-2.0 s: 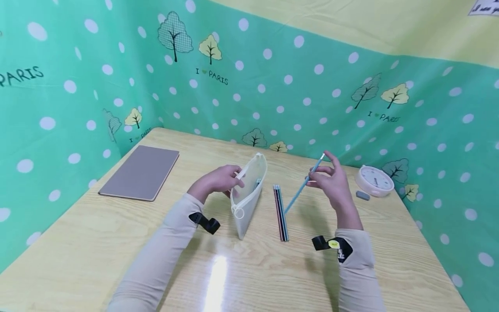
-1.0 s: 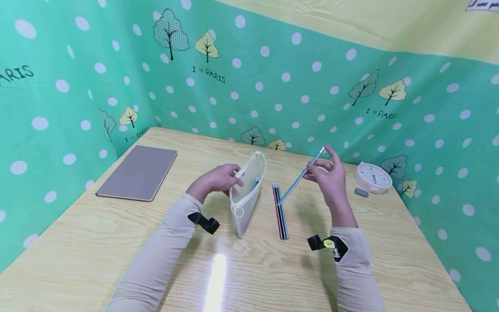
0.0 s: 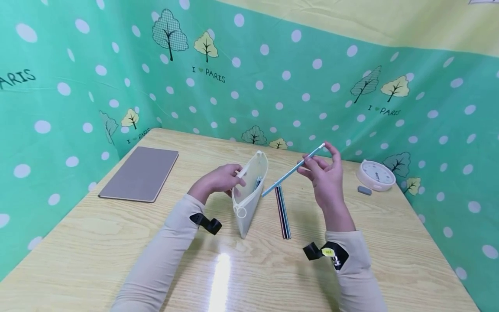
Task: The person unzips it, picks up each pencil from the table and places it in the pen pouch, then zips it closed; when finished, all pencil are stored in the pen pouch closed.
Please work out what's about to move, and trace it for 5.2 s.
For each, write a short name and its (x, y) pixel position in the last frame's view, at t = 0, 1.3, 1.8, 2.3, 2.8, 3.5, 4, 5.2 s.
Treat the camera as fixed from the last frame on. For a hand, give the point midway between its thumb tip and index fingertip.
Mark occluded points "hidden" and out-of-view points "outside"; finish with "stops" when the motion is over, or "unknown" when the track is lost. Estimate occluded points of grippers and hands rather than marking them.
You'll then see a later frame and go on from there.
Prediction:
blue pencil: (293, 170) (272, 176) (268, 176) hidden hidden hidden hidden hidden
blue pencil: (285, 211) (285, 211) (285, 211) (285, 211) (285, 211) (285, 211) (285, 211) (290, 183)
right hand: (314, 149) (290, 154) (276, 159) (280, 162) (292, 170) (282, 182) (281, 189) (302, 156)

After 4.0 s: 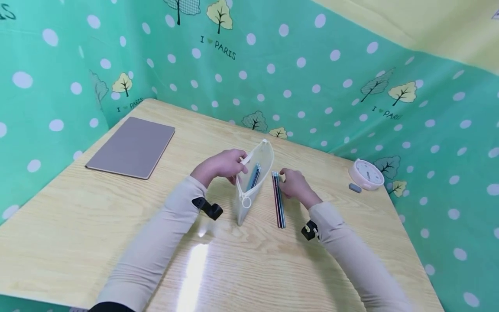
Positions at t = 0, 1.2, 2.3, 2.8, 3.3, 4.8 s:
blue pencil: (281, 200) (296, 176) (298, 161) (291, 162) (276, 168) (263, 171)
right hand: (278, 179) (309, 150) (323, 142) (315, 143) (289, 148) (267, 159)

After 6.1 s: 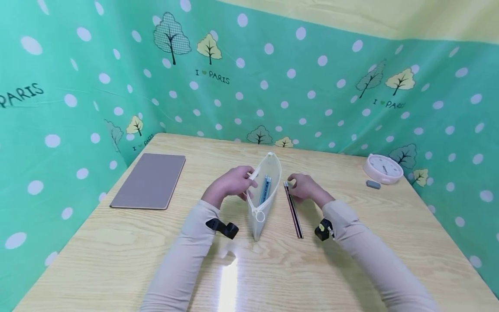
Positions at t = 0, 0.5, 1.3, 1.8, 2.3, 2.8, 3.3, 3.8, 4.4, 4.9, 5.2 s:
black striped pencil: (295, 211) (297, 208) (303, 179) (306, 168) (301, 171) (288, 177) (284, 178) (281, 180) (273, 184) hidden hidden
right hand: (288, 187) (290, 185) (315, 156) (326, 151) (319, 151) (297, 157) (285, 161) (279, 166) (281, 167) (291, 175) (286, 189)

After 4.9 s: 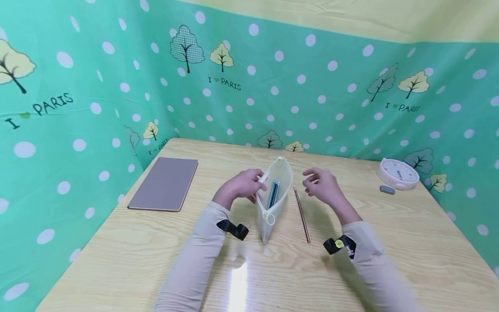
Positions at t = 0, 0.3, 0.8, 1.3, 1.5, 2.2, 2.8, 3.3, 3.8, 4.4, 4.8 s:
red striped pencil: (302, 215) (302, 215) (307, 214) (315, 190) (316, 186) (314, 172) (294, 182) (295, 180) (292, 181) hidden hidden
right hand: (301, 179) (296, 193) (300, 189) (322, 167) (327, 164) (334, 155) (311, 159) (304, 161) (299, 164) (271, 193) (263, 214)

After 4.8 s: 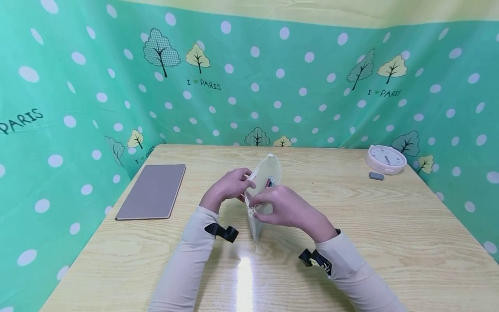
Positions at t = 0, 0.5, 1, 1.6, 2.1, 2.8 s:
translucent zippered pen pouch: (261, 194) (279, 182) (306, 193) (290, 194) (277, 190) (271, 190)
left hand: (251, 182) (260, 174) (268, 184) (254, 179) (245, 176) (232, 173)
right hand: (250, 213) (263, 188) (267, 178) (276, 177) (284, 173) (309, 173)

